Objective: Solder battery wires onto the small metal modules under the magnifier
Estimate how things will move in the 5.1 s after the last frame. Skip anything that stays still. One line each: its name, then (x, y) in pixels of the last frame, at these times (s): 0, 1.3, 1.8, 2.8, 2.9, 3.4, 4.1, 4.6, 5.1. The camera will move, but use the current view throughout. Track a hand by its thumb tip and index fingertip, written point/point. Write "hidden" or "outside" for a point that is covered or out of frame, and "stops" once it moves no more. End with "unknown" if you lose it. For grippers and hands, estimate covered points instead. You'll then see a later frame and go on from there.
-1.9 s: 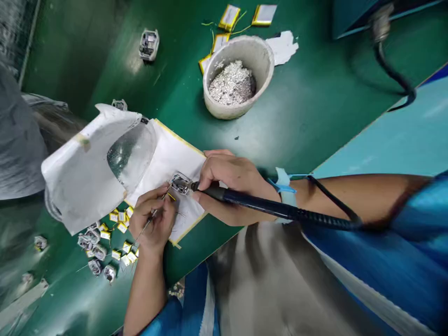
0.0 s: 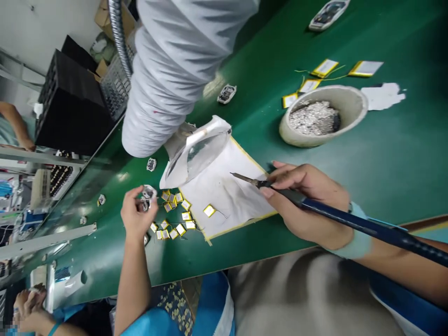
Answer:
dark blue soldering iron: (322, 209) (410, 223) (319, 210) (311, 214) (310, 214) (310, 215) (325, 213) (323, 210) (318, 209)
black tweezers: hidden hidden hidden hidden hidden hidden (203, 211) (202, 195) (191, 189)
thin solder wire: hidden hidden (202, 212) (191, 207) (190, 207) (190, 207) hidden hidden hidden
small metal module: (146, 196) (140, 184) stops
yellow-edged battery: (209, 211) hidden hidden hidden hidden hidden (214, 207) (223, 194) (222, 191)
left hand: (152, 197)/(142, 187) (233, 197)/(231, 179) (210, 211)/(220, 206) (217, 193)/(222, 188) (217, 193)/(222, 189) (217, 193)/(221, 189) (209, 212)/(210, 201) (216, 191)/(209, 189) (208, 186)/(198, 176)
right hand: (259, 189)/(274, 190) (317, 188)/(340, 189) (255, 190)/(267, 188) (251, 192)/(264, 196) (251, 192)/(264, 197) (251, 194)/(264, 198) (258, 190)/(278, 195) (264, 187)/(278, 191) (257, 189)/(272, 193)

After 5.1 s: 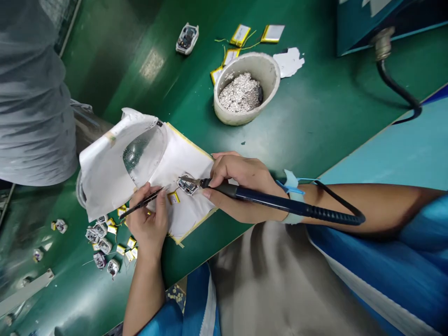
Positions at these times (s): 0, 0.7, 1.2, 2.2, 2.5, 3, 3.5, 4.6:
left hand: (161, 193)/(148, 185) (174, 192)/(161, 195) (174, 189)/(162, 192) (173, 189)/(162, 192) (172, 188)/(161, 192) (171, 191)/(159, 195) (172, 188)/(160, 194) (166, 187)/(156, 192)

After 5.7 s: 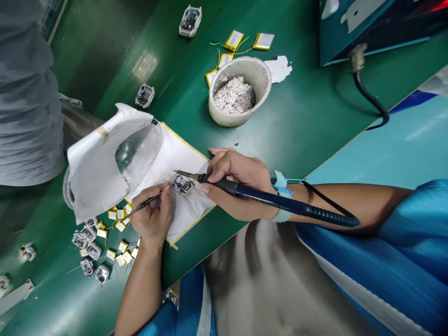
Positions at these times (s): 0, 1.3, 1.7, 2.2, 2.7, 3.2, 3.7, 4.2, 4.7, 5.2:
dark blue soldering iron: (252, 193) hidden (251, 195) (414, 189) (258, 206) (246, 199) (248, 200) (246, 202) (257, 202) (259, 201)
black tweezers: (146, 203) hidden hidden hidden hidden hidden hidden hidden (120, 226) (104, 230)
small metal module: hidden (69, 207) (147, 226) (182, 185) stops
left hand: (168, 189)/(157, 192) (73, 210)/(70, 201) (146, 225)/(138, 214) (181, 217)/(173, 205) (161, 211)/(167, 205) (167, 198)/(170, 193) (168, 197)/(171, 193) (168, 198)/(171, 193) (127, 217)/(128, 208) (117, 218)/(116, 217)

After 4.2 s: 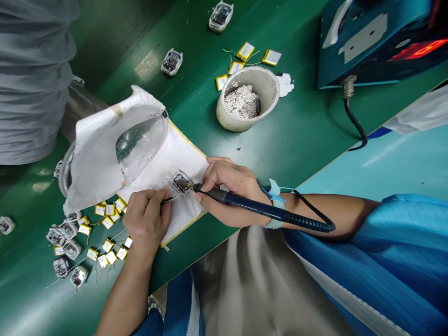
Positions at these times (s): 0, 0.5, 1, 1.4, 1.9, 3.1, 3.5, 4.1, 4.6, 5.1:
dark blue soldering iron: (249, 203) (260, 204) (262, 203) (264, 205) (260, 200) (254, 198) (249, 202) stops
black tweezers: hidden (107, 222) (89, 226) (104, 221) (139, 208) (141, 203) (141, 202) (141, 200) (141, 201) (140, 197)
yellow-edged battery: hidden hidden hidden hidden (156, 200) (169, 196) hidden hidden hidden hidden
left hand: (164, 195)/(169, 191) (117, 213)/(118, 203) (105, 213)/(103, 212) (112, 219)/(115, 210) (156, 198)/(152, 195) (167, 191)/(159, 191) (167, 188)/(160, 187) (167, 187)/(160, 184) (168, 191)/(158, 191) (166, 185)/(157, 185)
right hand: (196, 191)/(208, 195) (199, 191)/(216, 192) (206, 190)/(225, 193) (204, 191)/(226, 192) (205, 188)/(222, 187) (201, 183)/(213, 187) (199, 190)/(211, 192) stops

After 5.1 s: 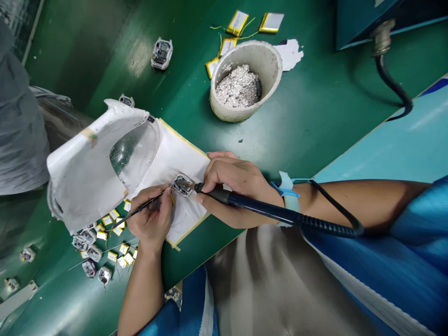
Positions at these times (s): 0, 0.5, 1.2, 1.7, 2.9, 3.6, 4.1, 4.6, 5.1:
dark blue soldering iron: (253, 204) (252, 207) (257, 204) (254, 205) (290, 202) (253, 197) (276, 198) (378, 195) (384, 199)
black tweezers: (143, 205) (144, 205) (145, 211) (143, 209) hidden hidden (170, 198) (159, 199) hidden
small metal module: (183, 185) (183, 185) (183, 185) (183, 185) (180, 204) (32, 232) stops
small metal module: hidden (52, 220) (52, 220) (52, 220) (52, 220) (38, 241) (167, 205) (174, 186) (181, 185)
yellow-edged battery: hidden hidden (172, 200) hidden hidden (24, 233) stops
left hand: (168, 190)/(158, 191) (169, 189)/(159, 190) (170, 195)/(160, 199) (169, 190)/(159, 193) (182, 208)/(173, 196) (47, 240)/(38, 238) (167, 210)/(164, 196) (181, 192)/(165, 187) (193, 199)/(178, 190)
right hand: (199, 192)/(211, 195) (198, 195)/(208, 196) (199, 190)/(211, 194) (198, 194)/(209, 196) (207, 185)/(221, 186) (199, 183)/(213, 182) (207, 187)/(226, 187) (268, 175)/(295, 177) (266, 180)/(294, 179)

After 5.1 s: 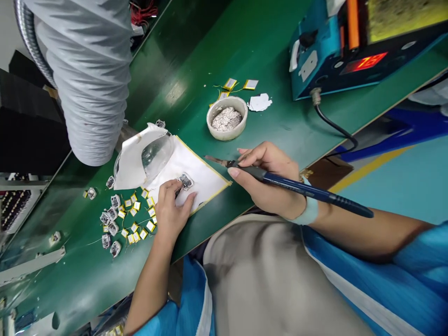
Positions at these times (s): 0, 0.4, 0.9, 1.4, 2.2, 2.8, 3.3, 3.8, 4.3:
dark blue soldering iron: (280, 181) (282, 165) (222, 183) (223, 185) (222, 188) (227, 186) (230, 186) (229, 183) (225, 184)
black tweezers: hidden hidden hidden hidden hidden (139, 198) (143, 209) (156, 194) (156, 190)
thin solder wire: hidden (139, 222) (157, 205) (153, 203) (153, 203) hidden hidden hidden hidden
yellow-edged battery: hidden hidden hidden hidden hidden (142, 197) (155, 199) (173, 188) (176, 188)
left hand: (191, 190)/(182, 183) (158, 214)/(159, 210) (170, 194)/(172, 189) (176, 189)/(178, 183) (177, 187)/(178, 183) (148, 196)/(144, 192) (156, 198)/(152, 193) (164, 188)/(166, 181) (171, 184)/(168, 183)
right hand: (224, 169)/(240, 170) (244, 146)/(254, 143) (188, 178)/(197, 177) (192, 180)/(199, 181) (191, 182)/(198, 184) (192, 183)/(202, 182) (195, 177)/(203, 178) stops

